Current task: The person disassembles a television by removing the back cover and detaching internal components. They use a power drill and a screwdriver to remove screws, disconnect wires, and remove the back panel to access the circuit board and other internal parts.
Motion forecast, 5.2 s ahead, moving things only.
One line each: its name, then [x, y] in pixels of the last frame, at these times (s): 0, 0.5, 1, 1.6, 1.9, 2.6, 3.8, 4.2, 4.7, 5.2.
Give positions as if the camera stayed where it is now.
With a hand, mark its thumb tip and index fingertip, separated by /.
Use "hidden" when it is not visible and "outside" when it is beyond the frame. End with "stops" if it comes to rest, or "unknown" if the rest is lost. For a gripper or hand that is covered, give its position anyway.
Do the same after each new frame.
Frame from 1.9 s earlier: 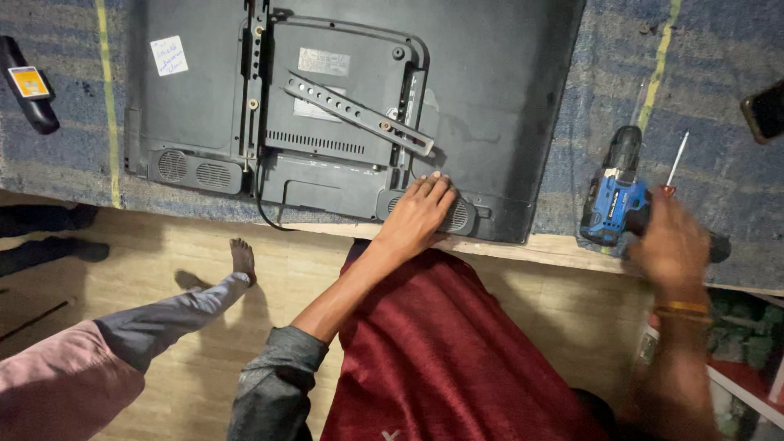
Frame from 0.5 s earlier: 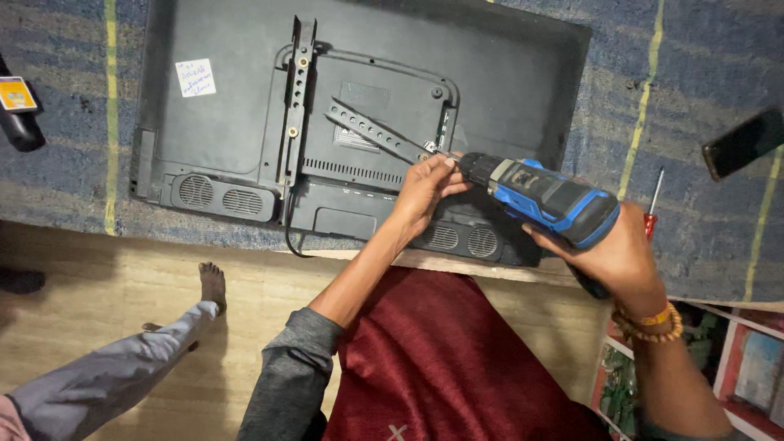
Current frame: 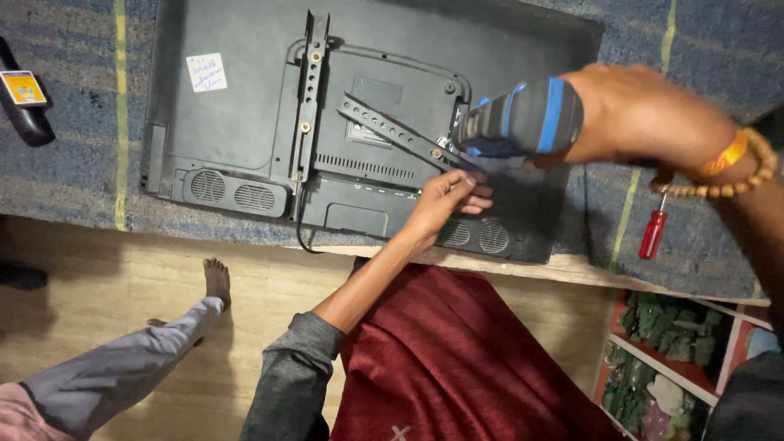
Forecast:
blue and black cordless drill: [527, 120] [596, 144] [769, 264] [698, 256] [693, 246] [693, 246] [693, 246] [693, 246] hidden hidden
left hand: [470, 182]/[483, 182] [440, 153]/[461, 160] [538, 158]/[525, 190] [576, 201]/[574, 203] [598, 204]/[602, 203] [524, 218]/[522, 203] [308, 204]/[286, 186] [224, 213]/[219, 170] [228, 211]/[225, 163] [225, 218]/[218, 164]
right hand: [539, 171]/[546, 125] [598, 201]/[587, 149] [741, 286]/outside [730, 280]/[718, 239] [732, 266]/[740, 236] [676, 97]/[672, 91] [480, 266]/[485, 210] [483, 264]/[490, 211] [458, 253]/[464, 199] [469, 258]/[466, 204]

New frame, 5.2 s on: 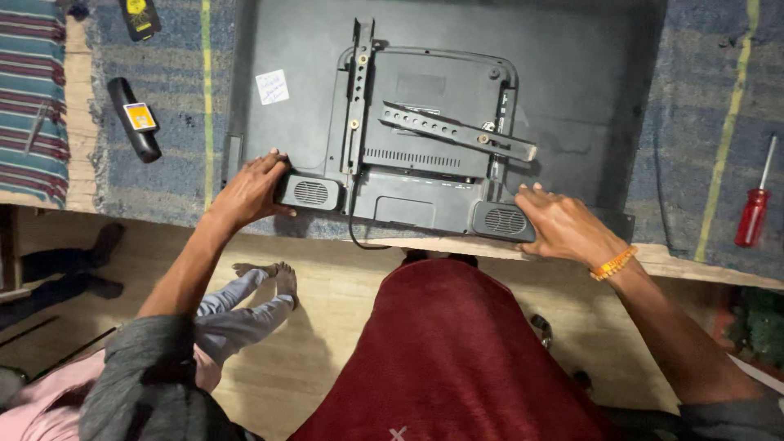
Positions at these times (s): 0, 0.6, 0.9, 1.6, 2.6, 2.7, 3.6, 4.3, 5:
black TV back cover with metal brackets: [414, 147] [420, 142] [420, 144] [427, 142] [425, 148] [423, 147] [427, 152] [423, 150] [432, 152]
left hand: [290, 215]/[284, 166] [265, 203]/[271, 159] [266, 204]/[270, 163] [224, 163]/[219, 163] [248, 154]/[227, 173] [245, 154]/[224, 158] [269, 209]/[268, 172] [289, 210]/[280, 164] [285, 209]/[279, 169]
right hand: [526, 250]/[522, 194] [520, 249]/[507, 189] [527, 250]/[512, 193] [338, 243]/[334, 203] [276, 218]/[271, 171] [277, 217]/[273, 174] [288, 223]/[284, 170] [297, 211]/[294, 163] [289, 208]/[299, 165]

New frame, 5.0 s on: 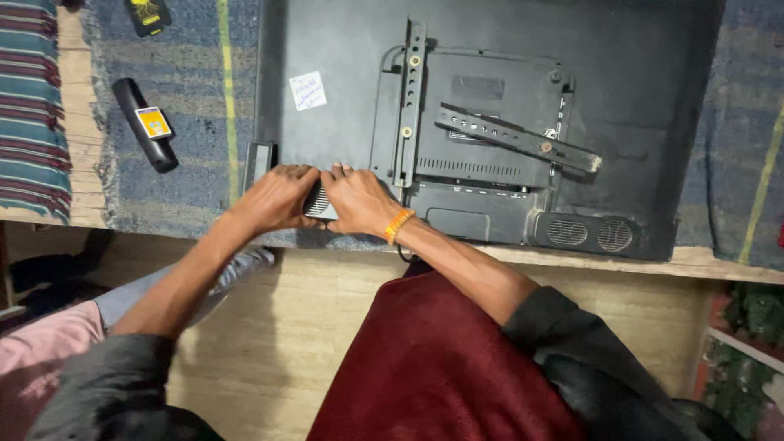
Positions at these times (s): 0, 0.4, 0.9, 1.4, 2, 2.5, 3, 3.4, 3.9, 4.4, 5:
red-handled screwdriver: outside outside outside outside outside outside outside outside outside [580, 13] outside
black TV back cover with metal brackets: [470, 153] [462, 145] [472, 140] [475, 132] [477, 134] [481, 131] [488, 126] stops
left hand: [318, 224]/[310, 181] [335, 227]/[333, 163] [342, 224]/[343, 178] [360, 203]/[344, 153] [401, 95]/[373, 110] [381, 89]/[375, 118] [378, 95]/[379, 119] [376, 113]/[377, 130] [375, 117]/[377, 136] [386, 99]/[385, 120] [385, 106]/[386, 119]
right hand: [324, 223]/[332, 176] [502, 242]/[522, 196] [570, 243]/[582, 205] [570, 236]/[575, 188] [567, 237]/[571, 195] [572, 232]/[575, 194] [728, 179]/[754, 177] [752, 201]/[777, 199] outside [598, 8]/outside outside

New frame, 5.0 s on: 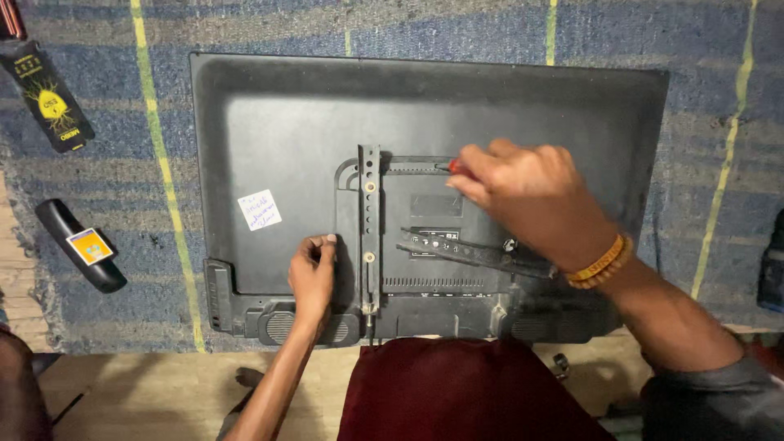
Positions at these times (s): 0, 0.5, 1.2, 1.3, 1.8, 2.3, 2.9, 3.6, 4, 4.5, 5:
red-handled screwdriver: [456, 167] [453, 162] [455, 165] [455, 165] [455, 166] [455, 167] [457, 159] [675, 200] [753, 237] [686, 225] [686, 225]
left hand: [330, 237]/[332, 244] [331, 238]/[332, 242] [330, 240]/[333, 243] [331, 240]/[334, 241] [329, 237]/[334, 236] [330, 236]/[333, 234] [330, 232]/[333, 235] [329, 230]/[327, 221] [340, 244]/[332, 227] [307, 297]/[313, 256] [312, 312]/[306, 269]
right hand: [456, 188]/[484, 173] [452, 185]/[480, 162] [461, 181]/[494, 168] [453, 181]/[467, 174] [448, 173]/[477, 157] [456, 166]/[456, 151] [445, 177]/[464, 153] [705, 229]/[740, 211] [766, 256]/[777, 260] [562, 312]/[587, 264] [522, 328]/[534, 281]

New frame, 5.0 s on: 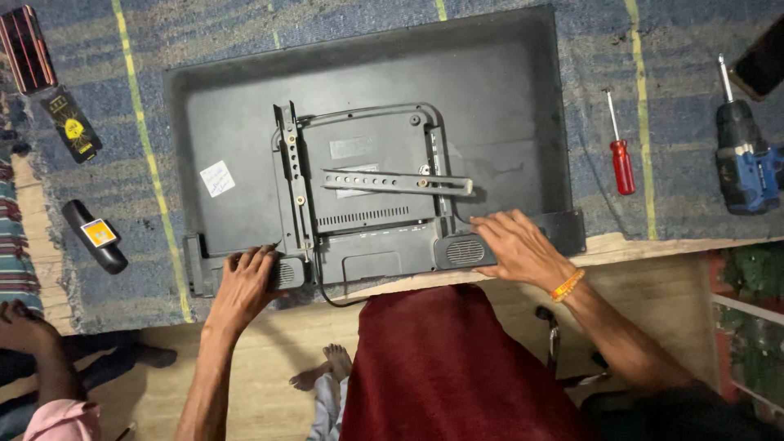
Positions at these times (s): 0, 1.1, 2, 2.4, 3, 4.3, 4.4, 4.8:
black TV back cover with metal brackets: [361, 205] [358, 258] [378, 307] [384, 323] [392, 337] [380, 338] stops
black power cord: [328, 299] [328, 299] [328, 299] [328, 299] [328, 299] [323, 282] [323, 275] [339, 229]
left hand: [285, 293]/[274, 252] [281, 308]/[275, 293] [306, 316]/[299, 305] [306, 317]/[297, 307] [312, 324]/[300, 314] [319, 279]/[323, 288] [310, 248]/[321, 257] [364, 299]/[365, 305]
right hand: [477, 275]/[477, 227] [479, 294]/[483, 266] [467, 324]/[470, 283] [487, 337]/[473, 294] [441, 219]/[437, 211] [364, 333]/[343, 316] [355, 342]/[337, 334] [324, 157]/[291, 180]

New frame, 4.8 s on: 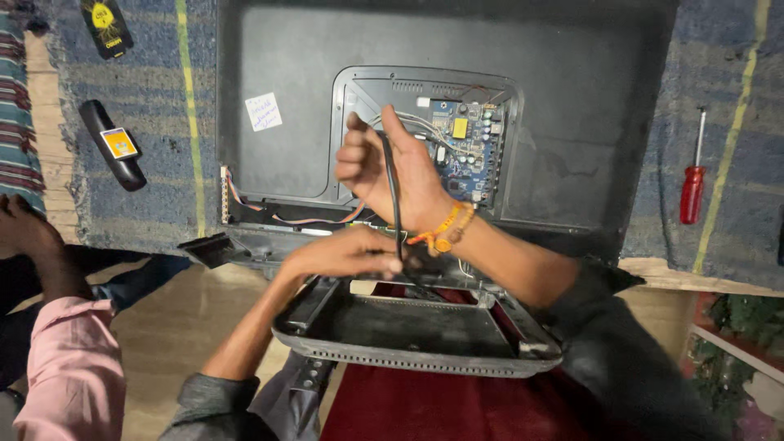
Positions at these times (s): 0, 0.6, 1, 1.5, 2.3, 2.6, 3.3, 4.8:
black power cord: [394, 190] [461, 113] [420, 86] [369, 94] [386, 120] [374, 118] [389, 106] [441, 115]
left hand: [400, 268]/[396, 273] [427, 238]/[429, 251] [410, 101]/[424, 140] [363, 105]/[387, 129] [384, 134]/[402, 133] [380, 134]/[394, 142] [354, 125]/[343, 135] [379, 150]/[393, 140]
right hand: [393, 103]/[352, 122] [524, 14]/[482, 23] outside/[492, 12] [401, 286]/[386, 272] [389, 274]/[389, 270] [385, 278]/[387, 276] [392, 288]/[391, 281] [429, 235]/[432, 226]

